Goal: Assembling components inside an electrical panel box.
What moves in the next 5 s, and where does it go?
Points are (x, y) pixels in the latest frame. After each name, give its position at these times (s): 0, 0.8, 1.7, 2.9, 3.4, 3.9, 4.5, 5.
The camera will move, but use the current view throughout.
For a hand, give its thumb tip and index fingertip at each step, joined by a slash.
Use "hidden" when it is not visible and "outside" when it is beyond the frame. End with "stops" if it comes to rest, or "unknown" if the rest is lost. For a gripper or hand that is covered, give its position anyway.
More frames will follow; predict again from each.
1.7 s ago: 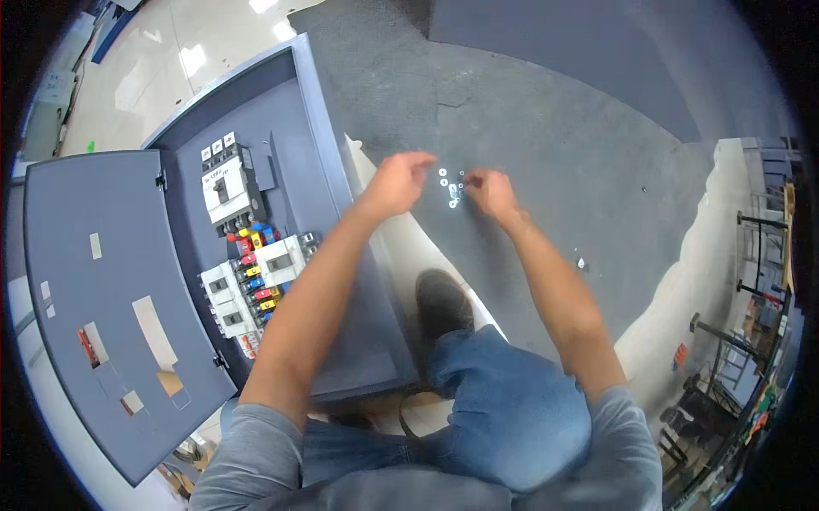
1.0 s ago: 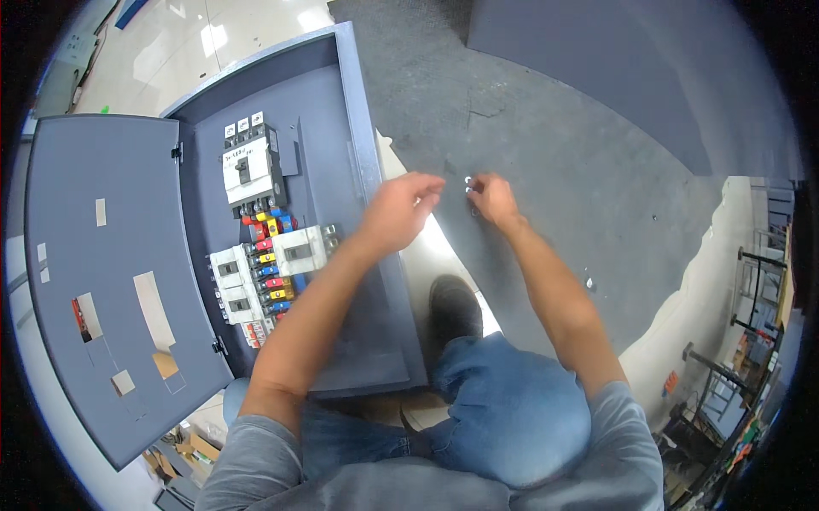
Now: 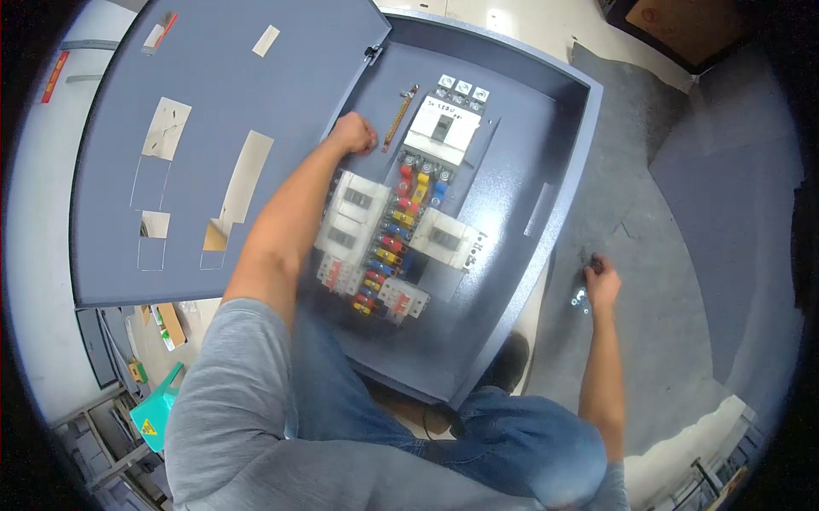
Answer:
flat silver washer: (494, 199) (384, 146) (412, 145) hidden hidden hidden hidden hidden
flat silver washer: hidden (597, 280) (564, 222) (431, 86) hidden hidden hidden hidden
left hand: (371, 143)/(372, 142) (376, 145)/(377, 145) (550, 216)/(561, 207) (427, 89)/(426, 80) (551, 167)/(561, 151) (597, 283)/(607, 273) (580, 292)/(583, 289) (580, 294)/(583, 290)
right hand: (588, 268)/(595, 257) (598, 285)/(601, 281) (577, 240)/(578, 220) (625, 305)/(627, 300) (583, 314)/(589, 307) (583, 304)/(588, 298) (595, 322)/(600, 316) (593, 316)/(599, 308)

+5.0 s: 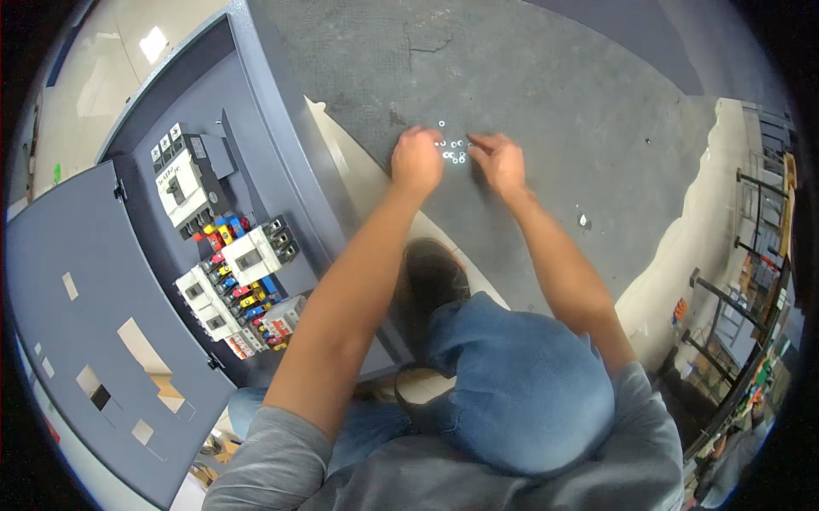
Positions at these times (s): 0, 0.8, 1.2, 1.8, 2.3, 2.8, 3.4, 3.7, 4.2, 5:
small spring washer: hidden hidden hidden hidden (455, 128) (448, 127) (301, 138) (301, 144) (154, 164) (174, 155)
left hand: (436, 148)/(436, 141) (450, 145)/(447, 142) (460, 147)/(457, 145) (169, 225)/(171, 223) (195, 215)/(195, 215) (190, 224)/(191, 221) (273, 175)/(273, 147) (291, 156)/(295, 135) (151, 168)/(151, 164) (171, 160)/(171, 154)
right hand: (474, 151)/(474, 137) (471, 159)/(469, 150) (483, 150)/(482, 148) (468, 116)/(469, 114) (458, 131)/(458, 129) (449, 130)/(450, 127) (315, 131)/(314, 99) (355, 126)/(349, 109) (452, 149)/(450, 139) (459, 153)/(452, 146)

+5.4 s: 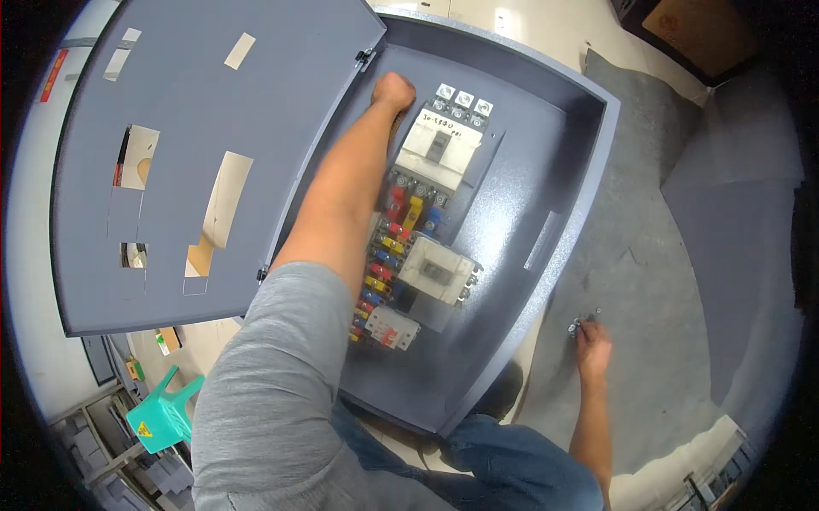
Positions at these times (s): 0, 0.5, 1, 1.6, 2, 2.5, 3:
grey panel box door with cutouts: (186, 164) (186, 164) (205, 180) (196, 175) (194, 161) (185, 149) (186, 161)
small metal nut: (578, 324) (595, 317) (449, 191) hidden hidden hidden hidden
left hand: (408, 90)/(411, 87) (402, 71)/(393, 56) (79, 215)/(63, 209) (89, 227)/(82, 201) stops
right hand: (582, 331)/(582, 323) (592, 321)/(594, 316) (462, 198)/(458, 186) (376, 158)/(382, 160) (375, 158)/(381, 159) (378, 151)/(384, 151) (382, 149)/(388, 149)

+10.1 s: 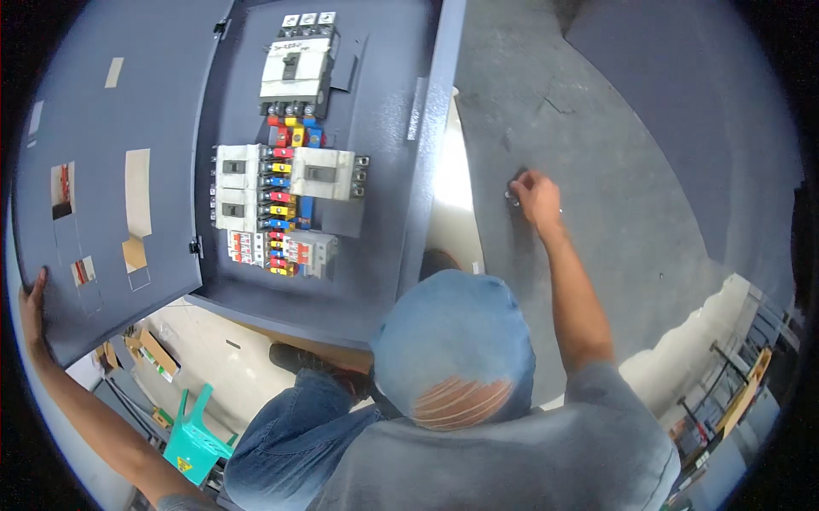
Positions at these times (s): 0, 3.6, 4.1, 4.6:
right hand: (513, 180)/(520, 177) (529, 110)/(529, 100) (512, 199)/(513, 190) (536, 209)/(536, 202)

